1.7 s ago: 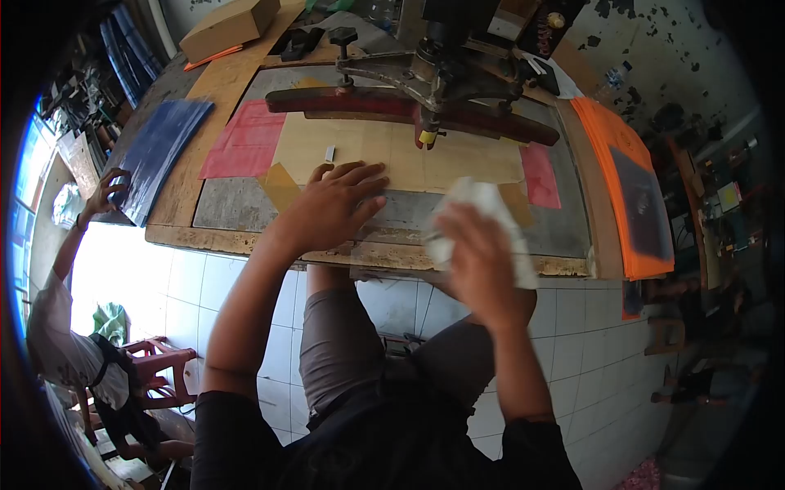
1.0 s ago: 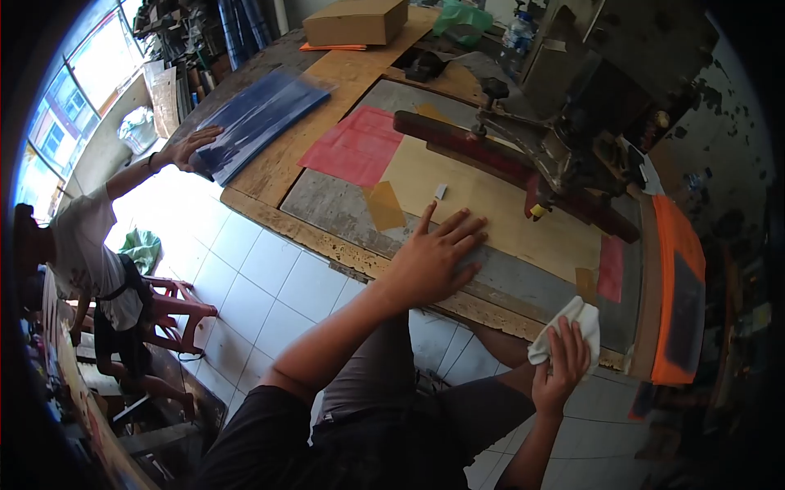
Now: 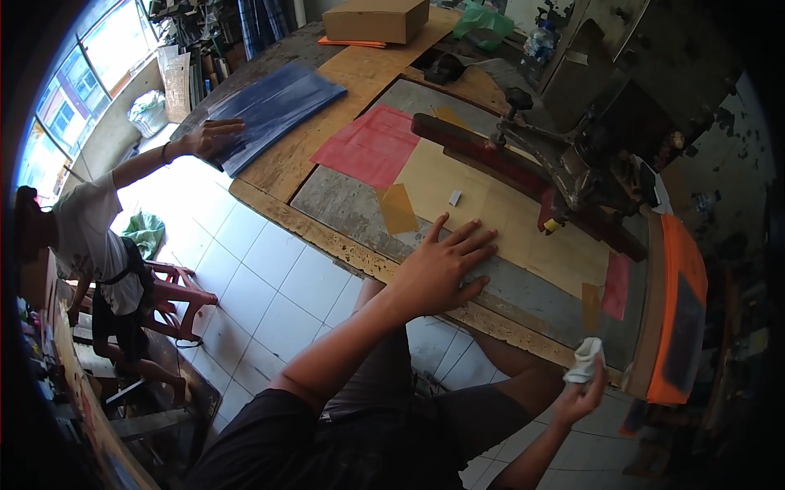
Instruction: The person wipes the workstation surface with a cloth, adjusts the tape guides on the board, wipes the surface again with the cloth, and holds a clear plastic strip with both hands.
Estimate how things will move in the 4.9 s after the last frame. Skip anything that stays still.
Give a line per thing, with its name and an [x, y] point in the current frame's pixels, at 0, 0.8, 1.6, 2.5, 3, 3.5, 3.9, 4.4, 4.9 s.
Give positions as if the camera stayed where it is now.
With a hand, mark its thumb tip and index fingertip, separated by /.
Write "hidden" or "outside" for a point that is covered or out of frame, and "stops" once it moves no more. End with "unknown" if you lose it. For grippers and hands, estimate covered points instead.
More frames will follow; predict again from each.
white cloth: [585, 361] [656, 335] [656, 334] [656, 332] [654, 340] stops
clear plastic sheet: [509, 294] [512, 295] hidden [510, 294] [510, 341] [502, 314] [520, 302] [515, 290] [491, 279]
right hand: [585, 376]/[598, 356] [643, 336]/[654, 322] [643, 336]/[653, 323] [646, 334]/[653, 324] [561, 348]/[579, 323] [523, 353]/[533, 318] [581, 324]/[598, 304] [583, 303]/[584, 288] [568, 268]/[572, 247]

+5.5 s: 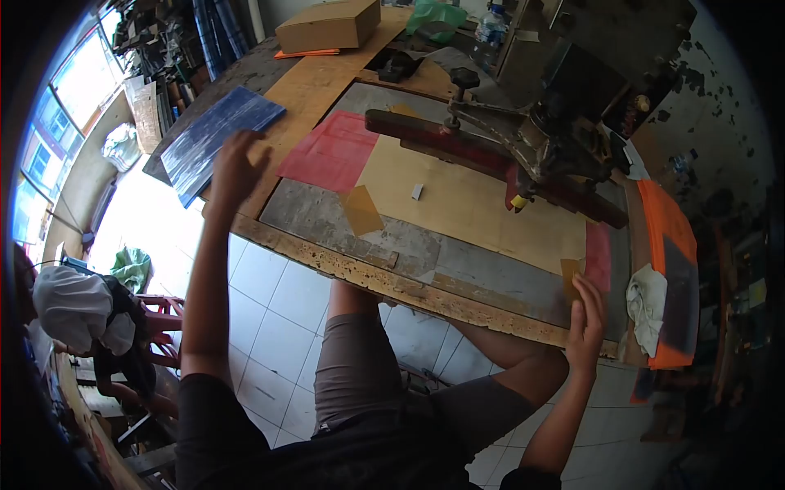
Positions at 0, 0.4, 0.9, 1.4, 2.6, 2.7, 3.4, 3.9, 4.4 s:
glossy bluish transparent plastic sheet: [221, 137] [224, 132] [221, 134] [160, 92] [103, 336] [101, 336] [104, 346] [116, 356] hidden
left hand: [267, 151]/[261, 138] [237, 149]/[229, 146] [236, 145]/[238, 128] [126, 80]/[134, 72] [79, 345]/[73, 338] [80, 345]/[75, 339] [84, 349]/[78, 346] [84, 352]/[77, 350] [76, 345]/[66, 343]
right hand: [577, 301]/[577, 281] [577, 304]/[578, 289] [579, 303]/[579, 289] [582, 303]/[582, 291] [577, 301]/[577, 290] [577, 301]/[576, 290] [576, 301]/[575, 293] [567, 310]/[571, 295] [552, 316]/[565, 290]

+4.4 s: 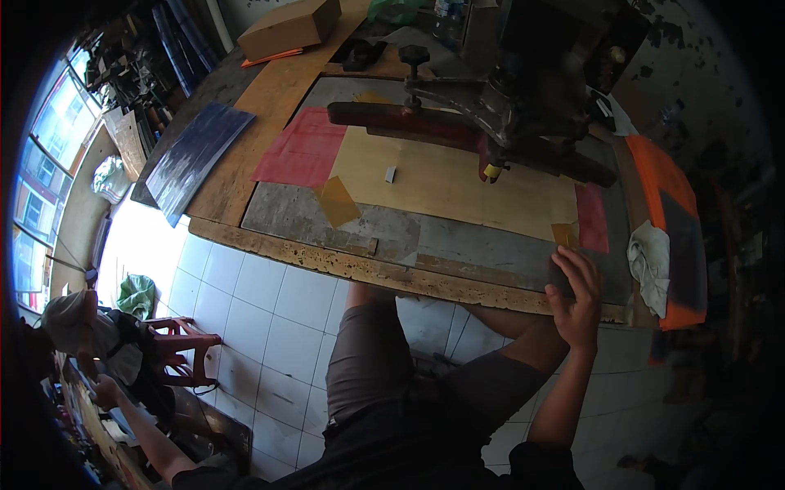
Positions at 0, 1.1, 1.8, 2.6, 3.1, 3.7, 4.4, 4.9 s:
left hand: [93, 378]/[83, 378] [385, 250]/[390, 224] [383, 250]/[391, 222] [385, 249]/[392, 220] [376, 266]/[374, 232] [363, 283]/[341, 265] stops
right hand: [547, 286]/[558, 257] [540, 268]/[548, 240] [539, 268]/[547, 240] [540, 267]/[548, 239] [552, 268]/[557, 252] [562, 266]/[565, 252] stops

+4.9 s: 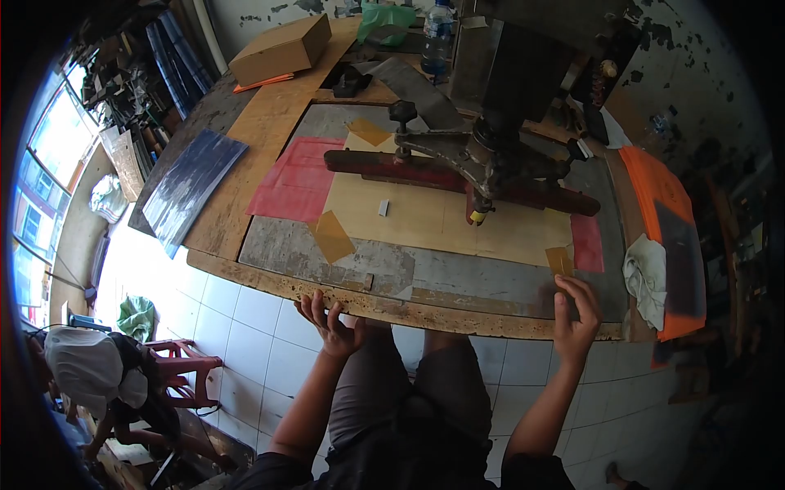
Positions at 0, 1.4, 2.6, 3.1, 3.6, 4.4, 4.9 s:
clear plastic sheet: [442, 272] [442, 274] [454, 245] stops
left hand: [359, 316]/[335, 300] [325, 316]/[317, 292] [387, 192]/[395, 167] [386, 191]/[393, 172] [403, 205]/[407, 183] [420, 227]/[434, 197] [409, 218]/[420, 204]
right hand: [558, 293]/[559, 281] [551, 291]/[557, 269] [537, 213]/[540, 196] [544, 217]/[546, 204] [537, 225]/[537, 208] [503, 241]/[497, 207] [524, 239]/[517, 213]

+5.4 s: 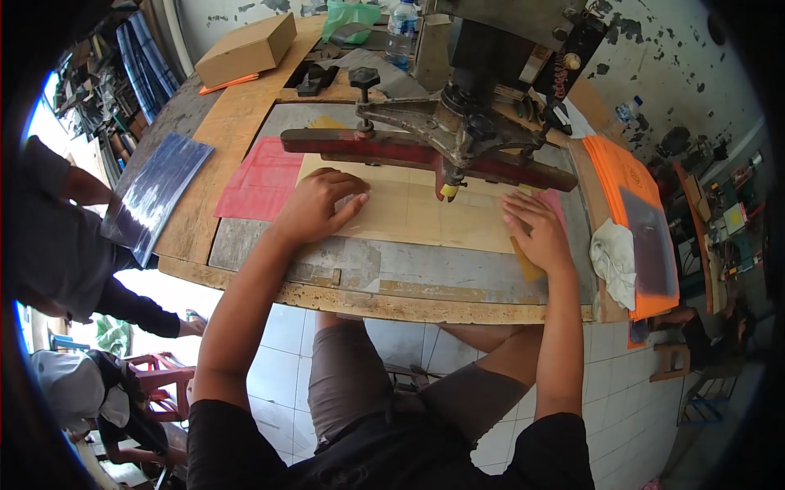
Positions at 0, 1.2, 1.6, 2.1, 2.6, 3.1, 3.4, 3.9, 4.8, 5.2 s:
clear plastic sheet: [420, 238] [420, 241] [419, 241] [419, 241] [420, 245] [415, 254] stops
left hand: [362, 198]/[360, 194] [373, 223]/[370, 204] [370, 221]/[370, 205] [370, 221]/[368, 207] [369, 217]/[368, 208] [310, 268]/[312, 249] [289, 310]/[265, 283] [295, 310]/[262, 288] [294, 305]/[262, 287] [295, 303]/[260, 287]
right hand: [508, 219]/[506, 205] [504, 227]/[503, 213] [505, 226]/[503, 211] [506, 224]/[506, 216] [507, 224]/[506, 220] [529, 266]/[531, 258] [540, 265]/[539, 261] [541, 266]/[540, 262] [546, 270]/[544, 270] [538, 274]/[538, 271]

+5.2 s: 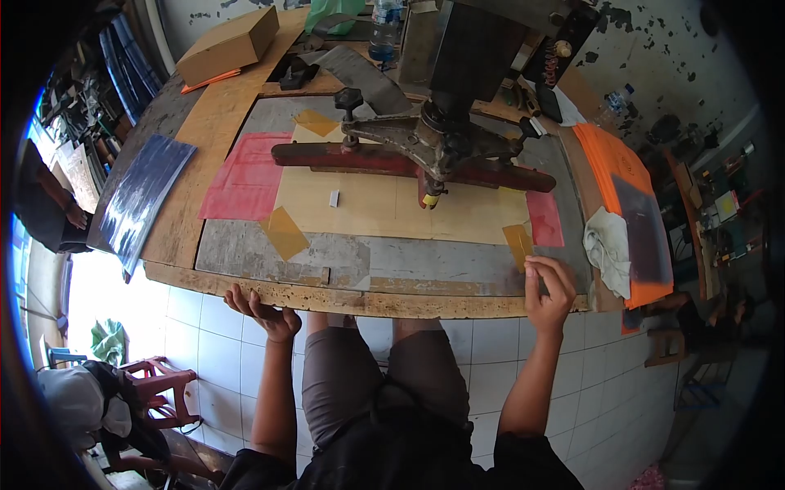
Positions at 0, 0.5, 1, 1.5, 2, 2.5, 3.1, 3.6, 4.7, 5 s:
white cloth: [607, 249] [607, 249] [607, 249] [607, 249] [607, 249] [594, 239] [529, 226] [522, 218] [551, 278] [489, 286]
clear plastic sheet: [405, 252] [402, 256] [400, 262] [403, 263] [411, 262] [440, 260] [437, 258] [438, 259] [456, 269] [451, 265]
left hand: [285, 304]/[250, 290] [287, 299]/[254, 287] [283, 305]/[255, 286] [282, 310]/[253, 287] [363, 336]/[357, 301] [424, 364]/[431, 322] [428, 344]/[439, 313] [423, 348]/[437, 319] [437, 331]/[438, 294] [428, 305]/[426, 269]
right hand: [531, 267]/[531, 265] [453, 329]/[456, 301] [481, 308]/[465, 288] [472, 324]/[458, 304] [581, 266]/[595, 242] [603, 245]/[601, 229] [508, 235]/[504, 210] [495, 219]/[503, 189] [525, 293]/[532, 265] [465, 329]/[459, 293]

